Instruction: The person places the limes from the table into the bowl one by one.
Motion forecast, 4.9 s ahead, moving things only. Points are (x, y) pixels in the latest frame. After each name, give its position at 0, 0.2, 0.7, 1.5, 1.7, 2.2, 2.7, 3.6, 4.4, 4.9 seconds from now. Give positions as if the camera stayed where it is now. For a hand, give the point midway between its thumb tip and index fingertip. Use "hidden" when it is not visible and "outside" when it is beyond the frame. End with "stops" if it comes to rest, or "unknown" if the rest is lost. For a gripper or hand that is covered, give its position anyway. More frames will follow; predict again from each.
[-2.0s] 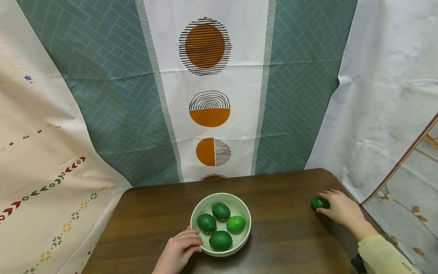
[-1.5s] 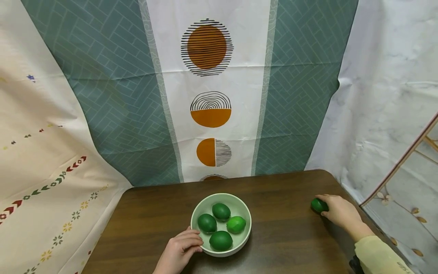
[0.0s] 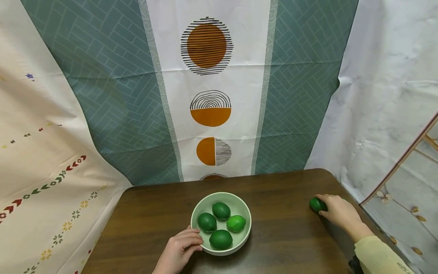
dark green lime: (319, 205) (318, 205) (316, 204) (312, 205) (310, 205) (303, 204) (295, 204) (282, 204) (268, 205) (257, 204)
right hand: (316, 205) (316, 205) (313, 205) (308, 206) (307, 206) (298, 204) (291, 204) (278, 204) (264, 206) (253, 205)

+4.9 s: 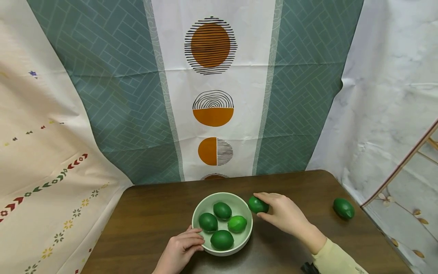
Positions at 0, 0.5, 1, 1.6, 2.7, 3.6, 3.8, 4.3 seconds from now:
dark green lime: (259, 205) (246, 208) (232, 215) (225, 218) (222, 222) stops
right hand: (254, 206) (241, 209) (227, 216) (220, 219) (217, 219) (219, 213) stops

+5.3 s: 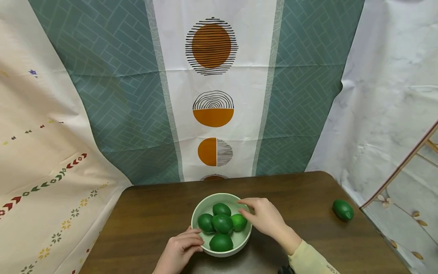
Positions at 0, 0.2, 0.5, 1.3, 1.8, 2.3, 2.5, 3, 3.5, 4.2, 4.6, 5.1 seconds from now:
right hand: (237, 207) (241, 205) (248, 204) (272, 199) (294, 200) (317, 199) (323, 198) (330, 201) stops

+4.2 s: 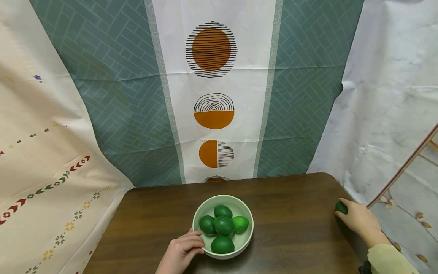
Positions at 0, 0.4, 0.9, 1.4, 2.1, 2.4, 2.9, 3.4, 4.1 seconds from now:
dark green lime: (343, 209) (343, 208) (340, 209) (333, 205) (315, 205) (307, 206) (285, 209) (265, 209) (240, 208)
right hand: (336, 206) (337, 207) (334, 206) (325, 202) (305, 203) (296, 204) (275, 208) (254, 208) (231, 208)

